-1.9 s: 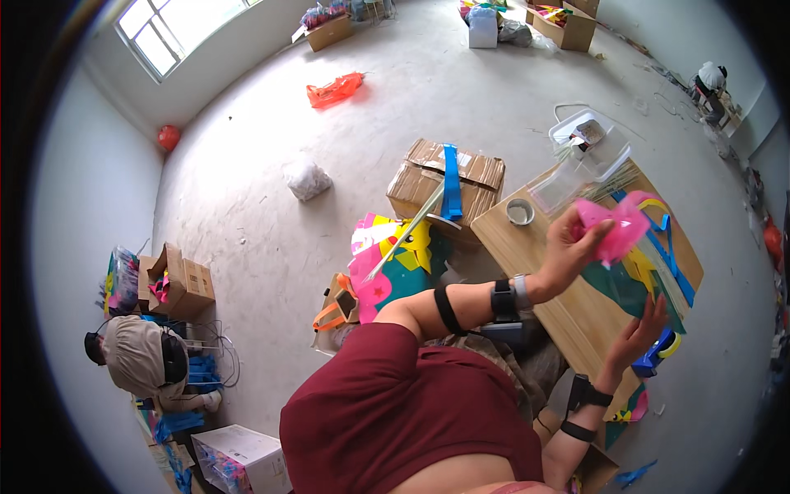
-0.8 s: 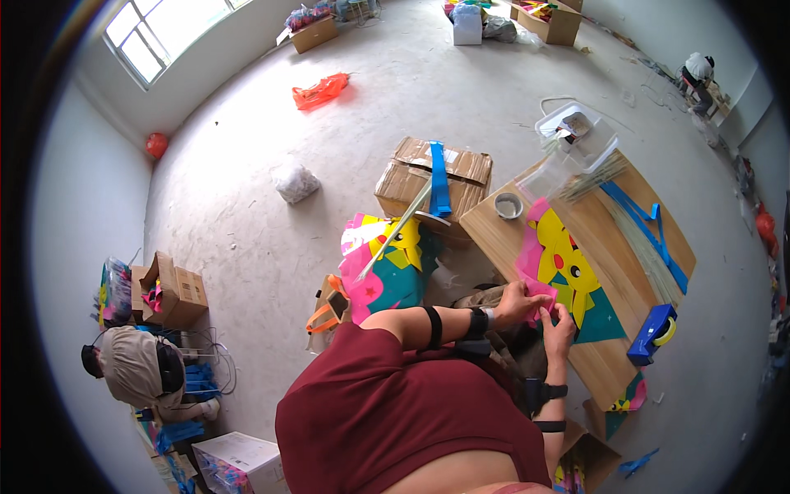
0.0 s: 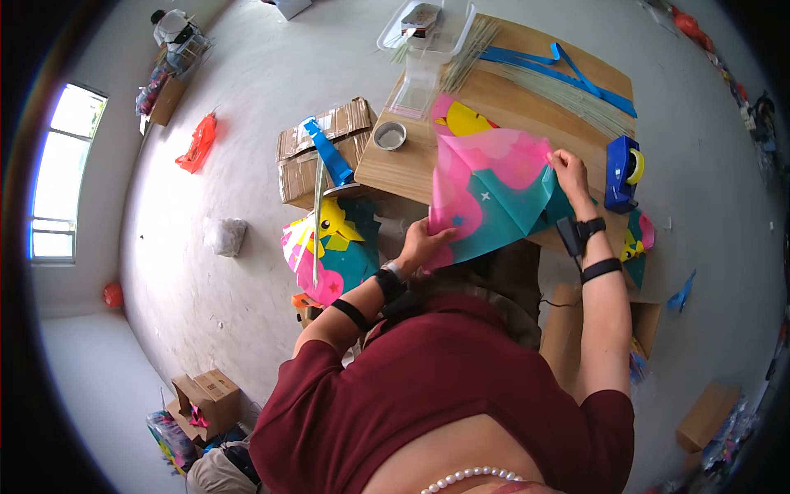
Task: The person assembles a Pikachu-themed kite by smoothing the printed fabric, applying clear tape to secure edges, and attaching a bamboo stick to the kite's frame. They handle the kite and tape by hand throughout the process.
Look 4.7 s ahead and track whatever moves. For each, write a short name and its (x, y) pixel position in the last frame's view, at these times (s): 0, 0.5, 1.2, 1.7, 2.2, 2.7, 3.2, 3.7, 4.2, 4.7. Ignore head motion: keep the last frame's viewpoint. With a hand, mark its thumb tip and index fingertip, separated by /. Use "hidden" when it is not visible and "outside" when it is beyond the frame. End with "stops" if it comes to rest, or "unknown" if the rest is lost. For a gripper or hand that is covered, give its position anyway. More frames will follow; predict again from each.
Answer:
pink and teal Pikachu kite sheet: (491, 188) (485, 187) (498, 169) (506, 179) (506, 193) (506, 188) (505, 184) (504, 187) (504, 188) (508, 177)
left hand: (455, 230)/(449, 226) (398, 258)/(394, 259) (418, 260)/(417, 261) (442, 277)/(456, 260) (454, 269)/(461, 263) (459, 268)/(469, 250) (465, 253)/(470, 230) (418, 217)/(418, 198) (465, 270)/(479, 252) (506, 218)/(510, 214)
right hand: (548, 153)/(551, 161) (581, 116)/(583, 123) (570, 88)/(586, 72) (485, 270)/(492, 230) (520, 275)/(501, 257) (488, 296)/(480, 258) (484, 272)/(490, 248) (548, 244)/(562, 226) (554, 227)/(569, 215) (543, 228)/(560, 211)

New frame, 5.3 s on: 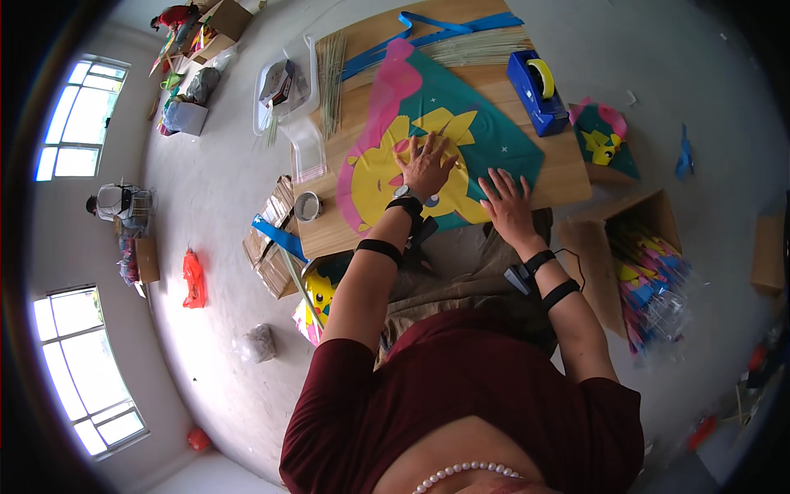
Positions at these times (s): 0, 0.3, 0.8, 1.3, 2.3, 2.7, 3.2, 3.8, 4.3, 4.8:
left hand: (456, 161)/(445, 139) (456, 170)/(444, 141) (457, 173)/(443, 142) (458, 175)/(436, 139) (458, 179)/(436, 137) unknown
right hand: (484, 202)/(482, 180) (488, 203)/(484, 181) (466, 183)/(471, 156) (495, 180)/(525, 145) (524, 165)/(540, 144) (472, 178)/(476, 151) (472, 182)/(477, 151) unknown

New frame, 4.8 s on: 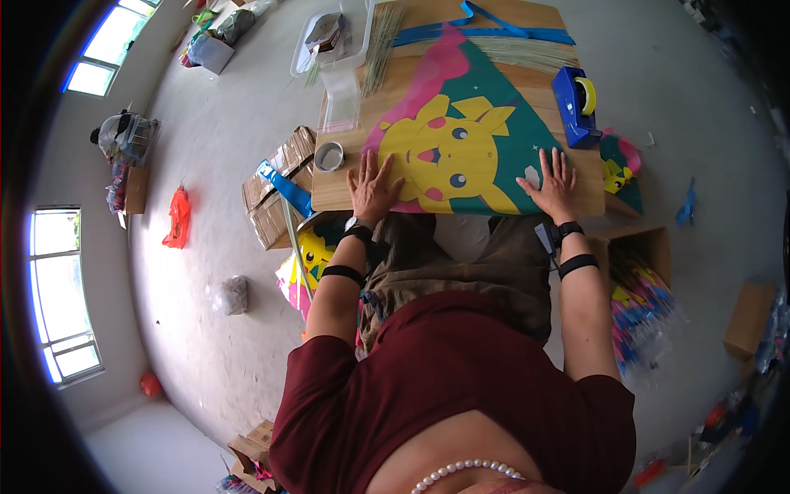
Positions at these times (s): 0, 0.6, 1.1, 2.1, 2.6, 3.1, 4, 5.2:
thin bamboo stick: hidden hidden hidden hidden hidden (520, 61) (510, 63) (478, 158)
left hand: (401, 181)/(389, 156) (447, 183)/(438, 152) (396, 178)/(380, 159) (509, 62)/(513, 61) (528, 72)/(529, 71) (528, 67)/(533, 64) (529, 66)/(530, 64) (438, 166)/(437, 155)
right hand: (519, 181)/(543, 148) (494, 178)/(515, 149) (531, 174)/(550, 157) (502, 176)/(509, 154) unknown

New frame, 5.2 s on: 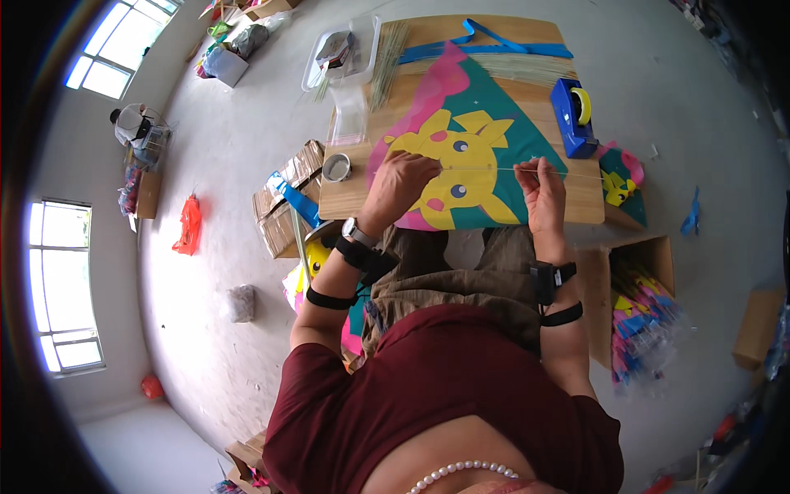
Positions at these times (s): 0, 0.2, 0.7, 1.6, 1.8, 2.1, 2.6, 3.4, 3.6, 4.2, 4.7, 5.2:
thin bamboo stick: (475, 168) (487, 180) (485, 171) (481, 171) (481, 171) (483, 169) (484, 169) (482, 169) (484, 169) (485, 169) (483, 168) (475, 171)
left hand: (437, 175)/(436, 164) (458, 184)/(458, 179) (475, 176)/(474, 174) (468, 173)/(467, 172) (469, 173)/(468, 172) (474, 173)/(473, 172) (472, 174)/(472, 172) (473, 175)/(473, 173) (476, 173)/(475, 172) (484, 171)/(483, 169) (472, 171)/(471, 158) (402, 186)/(395, 169)
right hand: (545, 161)/(533, 164) (517, 167)/(505, 169) (542, 186)/(547, 184) (538, 188)/(545, 174) (552, 189)/(562, 179) (552, 188)/(561, 176) stops

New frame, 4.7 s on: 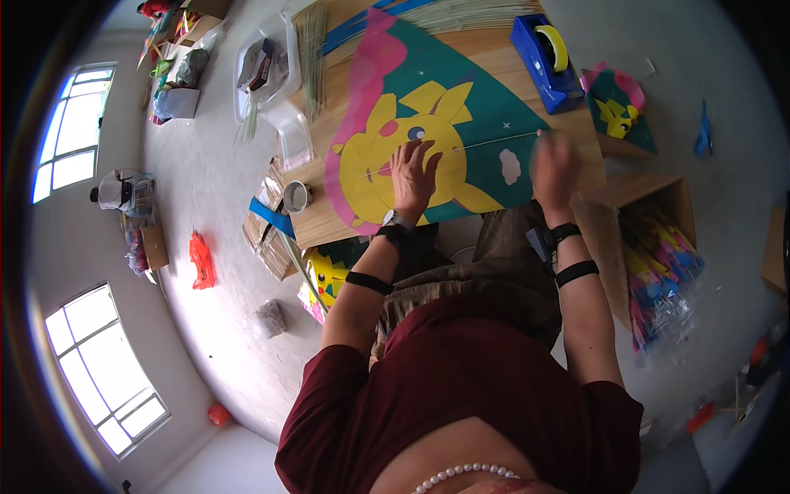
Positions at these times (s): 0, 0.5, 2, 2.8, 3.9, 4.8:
left hand: (437, 156)/(431, 142) (369, 190)/(355, 175) (370, 187)/(363, 171) (375, 186)/(367, 170) (375, 188)/(367, 171) (339, 481)/(199, 289)
right hand: (540, 150)/(541, 131) (543, 148)/(542, 129) (540, 143)/(540, 126) (546, 144)/(544, 125) (545, 145)/(544, 125) (589, 134)/(594, 117)

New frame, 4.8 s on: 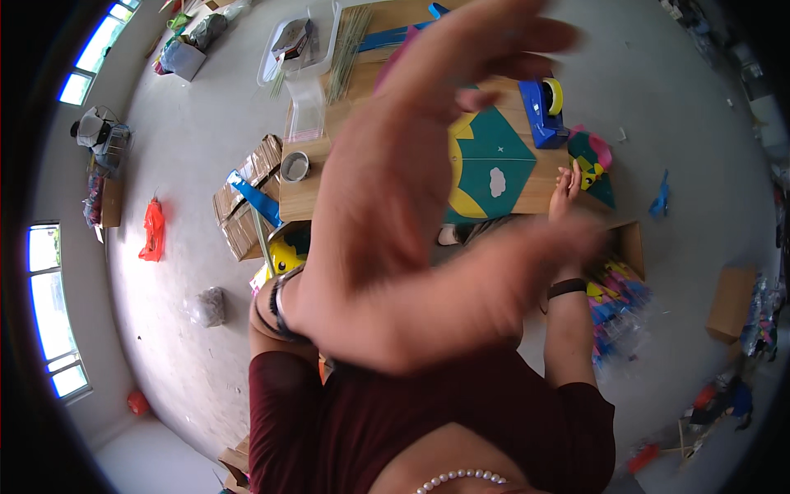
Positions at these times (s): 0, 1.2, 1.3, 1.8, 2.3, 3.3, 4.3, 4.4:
strip of clear tape: hidden (561, 133) (560, 128) (561, 128) (576, 186) (554, 240) (488, 198) (483, 194)
left hand: (531, 248)/(529, 47) (547, 131)/(543, 146) (534, 147)/(534, 158) (548, 145)/(552, 148) (544, 143)/(546, 146) (553, 139)/(546, 142) (410, 116)/(410, 115) (394, 121)/(393, 120)
right hand: (566, 172)/(573, 160) (569, 137)/(570, 134) (566, 132)/(565, 131) (562, 128)/(560, 134) (591, 229)/(590, 229) (554, 333)/(553, 332) (561, 265)/(564, 263) (558, 259)/(561, 258)

